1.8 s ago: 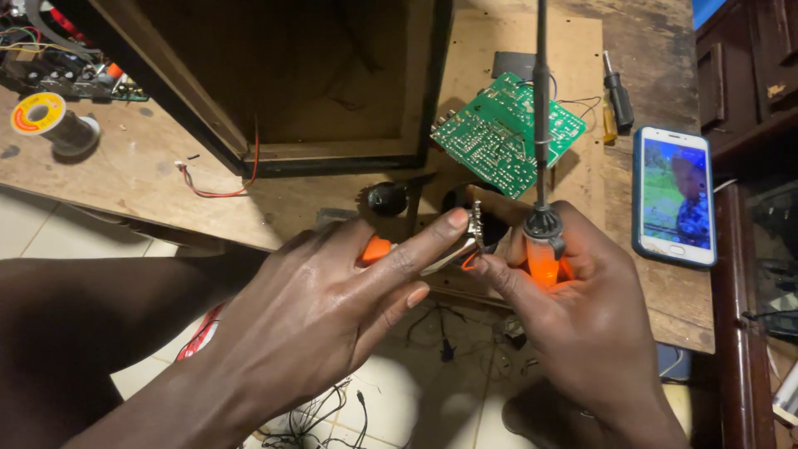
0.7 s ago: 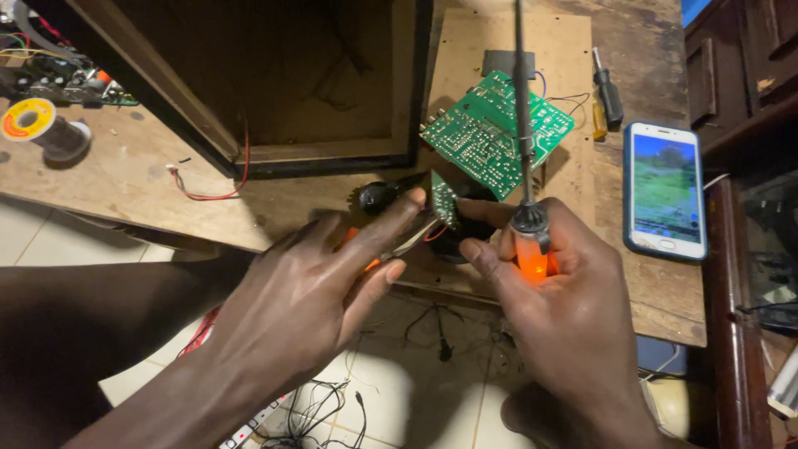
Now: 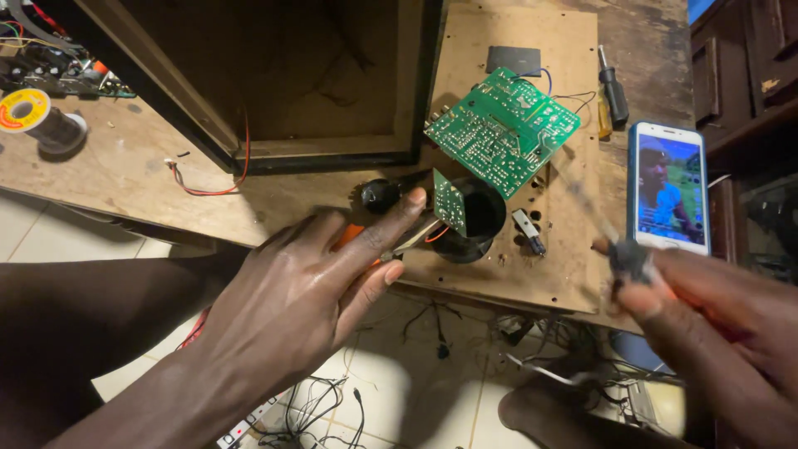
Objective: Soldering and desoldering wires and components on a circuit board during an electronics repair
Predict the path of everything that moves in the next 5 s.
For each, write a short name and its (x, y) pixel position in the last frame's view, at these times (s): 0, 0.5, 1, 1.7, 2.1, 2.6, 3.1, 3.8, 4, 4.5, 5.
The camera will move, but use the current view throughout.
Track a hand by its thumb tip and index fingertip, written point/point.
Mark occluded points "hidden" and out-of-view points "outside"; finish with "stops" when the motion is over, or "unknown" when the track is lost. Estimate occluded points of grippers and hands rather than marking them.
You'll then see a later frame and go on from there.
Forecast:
soldering iron with orange handle: (622, 253) (593, 290) (591, 293) (591, 293) (591, 296) (594, 297) (602, 297) stops
left hand: (394, 272)/(419, 192) (392, 269)/(420, 196) (389, 272)/(417, 199) (391, 271)/(425, 200) (388, 266)/(427, 199) (388, 268)/(428, 202) (392, 267)/(432, 200) (388, 270)/(430, 202) stops
right hand: (633, 303)/(606, 320) (621, 328)/(599, 303) (623, 329)/(593, 304) (626, 332)/(599, 305) (627, 332)/(595, 312) (631, 335)/(600, 312) (639, 331)/(595, 326) (630, 334)/(599, 325) (632, 332)/(599, 326) (630, 337)/(593, 332) (638, 330)/(593, 325)

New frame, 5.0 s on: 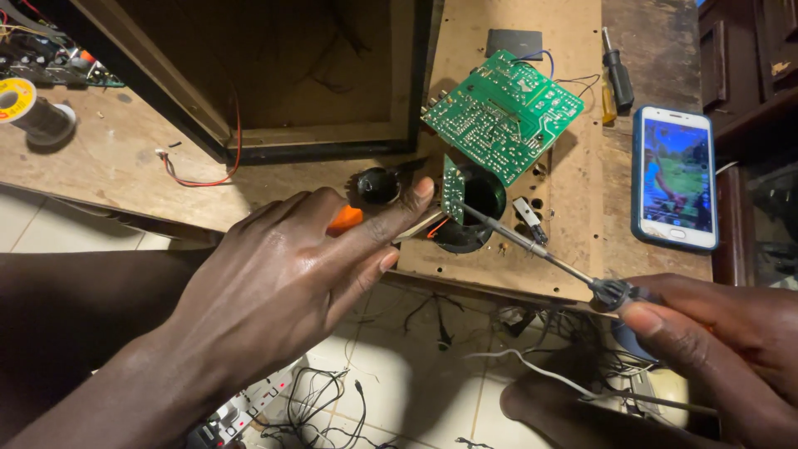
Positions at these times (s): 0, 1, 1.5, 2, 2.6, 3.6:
soldering iron with orange handle: (602, 291) (595, 296) (609, 286) (644, 182) (644, 182) (669, 201)
orange-handled pliers: (349, 224) (346, 224) (355, 238) (340, 230) (389, 210) (329, 225)
small green circuit board: (453, 191) (451, 189) (447, 185) (417, 156) (409, 169) (409, 169)
left hand: (384, 257)/(429, 195) (384, 260)/(429, 189) (383, 258)/(415, 181) (364, 248)/(343, 166) (379, 238)/(375, 190) (254, 420)/(238, 369)
right hand: (641, 321)/(595, 316) (626, 343)/(592, 313) (645, 313)/(605, 321) (642, 259)/(651, 210) (634, 244)/(667, 198) (628, 251)/(632, 237)

